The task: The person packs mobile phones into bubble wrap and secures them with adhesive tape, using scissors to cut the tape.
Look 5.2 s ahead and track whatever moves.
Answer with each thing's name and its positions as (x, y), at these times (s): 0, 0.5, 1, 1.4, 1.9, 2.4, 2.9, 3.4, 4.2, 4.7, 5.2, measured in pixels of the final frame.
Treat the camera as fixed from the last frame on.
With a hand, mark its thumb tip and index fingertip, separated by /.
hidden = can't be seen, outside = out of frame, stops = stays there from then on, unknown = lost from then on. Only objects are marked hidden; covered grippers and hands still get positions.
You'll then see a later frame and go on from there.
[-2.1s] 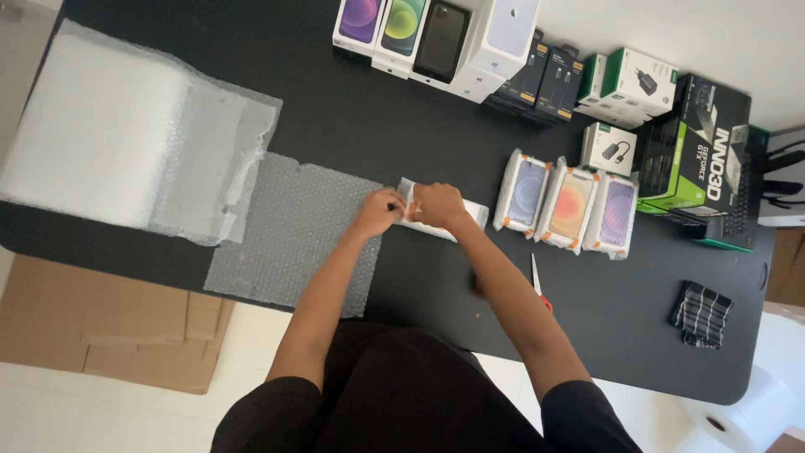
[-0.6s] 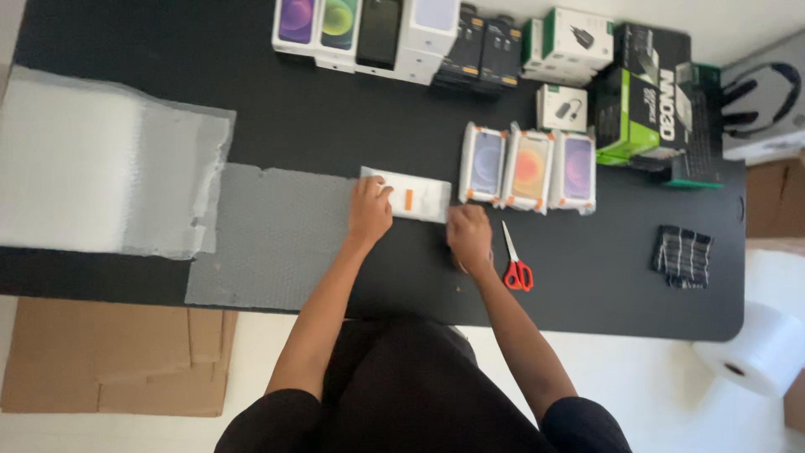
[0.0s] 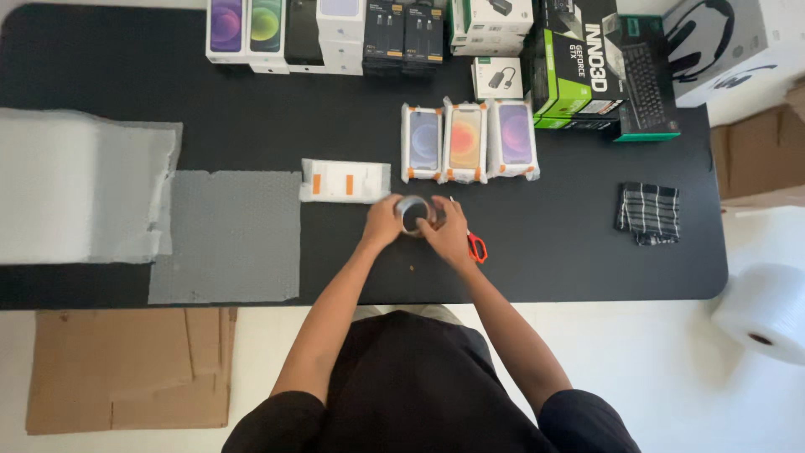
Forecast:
roll of brown tape: (414, 215) (393, 180) (383, 170) (388, 170) (395, 180) (402, 190) (413, 183) (428, 201) (370, 196) (353, 212) (356, 213)
red-handled scissors: (474, 242) (474, 242) (474, 242) (474, 242) (474, 242) (474, 242) (474, 242) (458, 227) (445, 213) (416, 194) (408, 194)
left hand: (401, 207)/(406, 197) (378, 175)/(377, 161) (386, 169)/(384, 154) (391, 161)/(385, 159) (394, 165)/(387, 142) (407, 158)/(406, 157) (422, 168)/(421, 149) (431, 199)/(430, 165) (373, 195)/(363, 158) (357, 210)/(360, 173) (361, 211)/(370, 176)
right hand: (421, 223)/(433, 197) (406, 191)/(408, 162) (391, 179)/(394, 158) (398, 178)/(405, 141) (405, 157)/(404, 151) (399, 180)/(413, 150) (413, 174)/(426, 146) (454, 244)/(467, 239) (451, 230)/(459, 226) (422, 210)/(419, 190) (416, 210)/(417, 193)

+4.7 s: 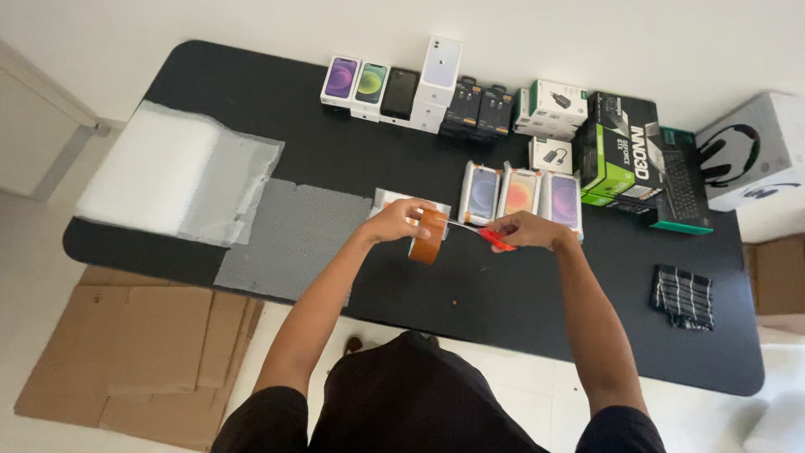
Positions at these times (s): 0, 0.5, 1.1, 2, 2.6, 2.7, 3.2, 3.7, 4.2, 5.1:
bubble-wrapped blue phone box: (405, 201) (405, 201) (405, 201) (405, 201) (405, 201) (405, 201) (404, 221) stops
roll of brown tape: (428, 238) (433, 237) (439, 242) (462, 262) (468, 269) stops
red-handled scissors: (484, 233) (477, 232) (486, 233) (505, 279) stops
cut strip of brown tape: hidden hidden hidden hidden (490, 240) (488, 240) (463, 235) (449, 236) (435, 233) (432, 230)
left hand: (429, 238)/(436, 209) (435, 238)/(445, 212) (444, 244)/(457, 209) (472, 283)/(497, 264) (479, 253)/(494, 237) (474, 253)/(489, 237) (418, 250)/(423, 238) (426, 242)/(426, 237) stops
right hand: (488, 247)/(484, 233) (483, 246)/(482, 234) (500, 248)/(495, 237) (504, 296)/(514, 291) (497, 244)/(498, 234) (490, 242)/(491, 235) (464, 246)/(465, 244) (447, 245)/(450, 243) (431, 240)/(435, 239) (429, 240)/(436, 240)

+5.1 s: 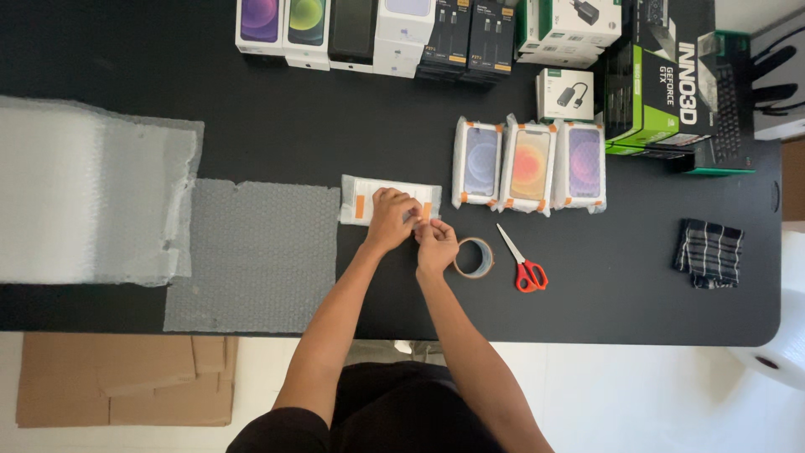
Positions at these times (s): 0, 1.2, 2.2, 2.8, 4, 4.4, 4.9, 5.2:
bubble-wrapped blue phone box: (390, 201) (391, 206) (398, 203) (395, 218) (408, 205) (409, 224) (403, 238) (404, 237)
single bubble wrap sheet: (257, 255) (257, 255) (257, 255) (243, 273) stops
left hand: (422, 220)/(418, 216) (419, 217)/(427, 208) (361, 225)/(346, 201) (349, 216)/(334, 199) (388, 218)/(384, 198) (396, 243)/(394, 203) (411, 228)/(412, 210) (402, 210)/(414, 206)
right hand: (424, 225)/(432, 222) (425, 234)/(427, 222) (434, 232)/(444, 197) (432, 212)/(451, 188) (415, 227)/(421, 208) (411, 231)/(422, 210) (407, 242)/(415, 205) (408, 241)/(412, 210)

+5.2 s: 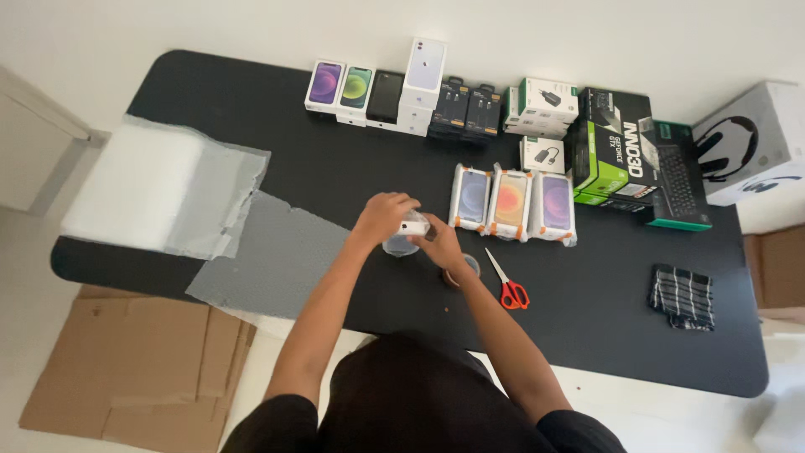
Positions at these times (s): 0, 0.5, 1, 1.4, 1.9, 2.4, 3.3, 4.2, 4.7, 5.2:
bubble-wrapped blue phone box: (406, 232) (414, 219) (414, 212) (400, 225) (396, 226) (388, 222) stops
roll of brown tape: (463, 269) (463, 269) (463, 269) (463, 269) (454, 258) (464, 246) (484, 215) (466, 234) (457, 210) (461, 216)
left hand: (406, 207)/(416, 207) (394, 224)/(377, 213) (376, 207)/(373, 207) (366, 223)/(361, 223) (368, 222)/(356, 212) (453, 245)/(440, 224) (495, 222)/(480, 193) (462, 222)/(462, 221) (463, 193)/(462, 190) (469, 193)/(467, 185)
right hand: (410, 238)/(416, 215) (445, 208)/(452, 205) (451, 217)/(455, 218) (430, 232)/(441, 234) (446, 245)/(457, 245) (453, 263)/(452, 260) (482, 227)/(482, 220) (458, 230)/(462, 208) (465, 200)/(464, 194) (470, 193)/(469, 187)

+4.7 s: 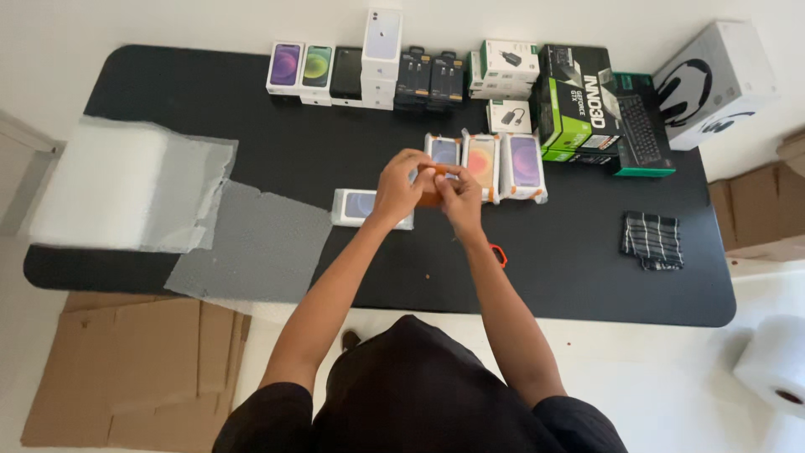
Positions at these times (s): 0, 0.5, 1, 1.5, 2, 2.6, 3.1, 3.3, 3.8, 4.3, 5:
roll of brown tape: (430, 186) (435, 191) (440, 195) (440, 200) (445, 201) (456, 214) (429, 214) (426, 216) (418, 215) (404, 220) (429, 257)
red-handled scissors: (498, 254) (498, 254) (498, 254) (498, 254) (498, 254) (480, 238) (491, 212) (477, 212) (464, 209) (472, 206) (481, 257)
cut strip of brown tape: hidden hidden hidden hidden hidden hidden hidden hidden hidden (417, 179) (469, 238)
left hand: (434, 169)/(433, 166) (441, 169)/(438, 161) (443, 169)/(442, 161) (444, 178)/(449, 173) (452, 198)/(452, 176) (462, 213)/(458, 188) (436, 215)/(434, 186) (435, 217)/(434, 188) (425, 214)/(432, 190) (413, 220)/(423, 179) (447, 263)/(469, 238)
right hand: (438, 176)/(436, 170) (442, 168)/(440, 163) (443, 172)/(441, 167) (446, 188)/(459, 164) (474, 207)/(477, 208) (482, 254)/(487, 247) (491, 230)/(489, 212) (483, 237)/(481, 214) (469, 233)/(471, 213) (480, 224)/(482, 208) (479, 275)/(490, 270)

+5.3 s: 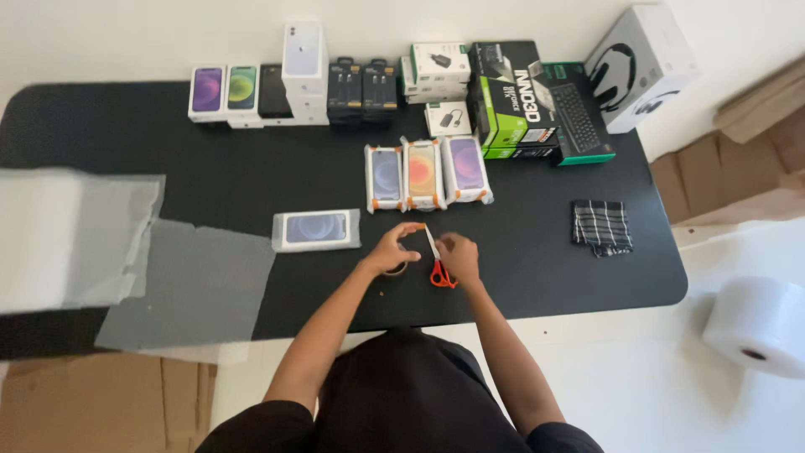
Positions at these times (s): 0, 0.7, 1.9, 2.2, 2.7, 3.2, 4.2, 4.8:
cut strip of brown tape: (423, 226) (396, 221) (370, 217) (355, 182) (349, 169) (343, 167) (353, 168) (349, 164)
left hand: (425, 257)/(424, 225) (399, 248)/(390, 218) (327, 249)/(292, 207) (317, 237)/(272, 202) (318, 219)/(321, 210) (318, 211)/(320, 208) (312, 200)/(323, 193) (327, 211)/(336, 192)
right hand: (437, 241)/(442, 238) (398, 220)/(401, 219) (333, 238)/(377, 222) (324, 229)/(361, 188) (322, 217)/(352, 173) (325, 210)/(345, 166) (330, 219)/(356, 172) (332, 206)/(351, 168)

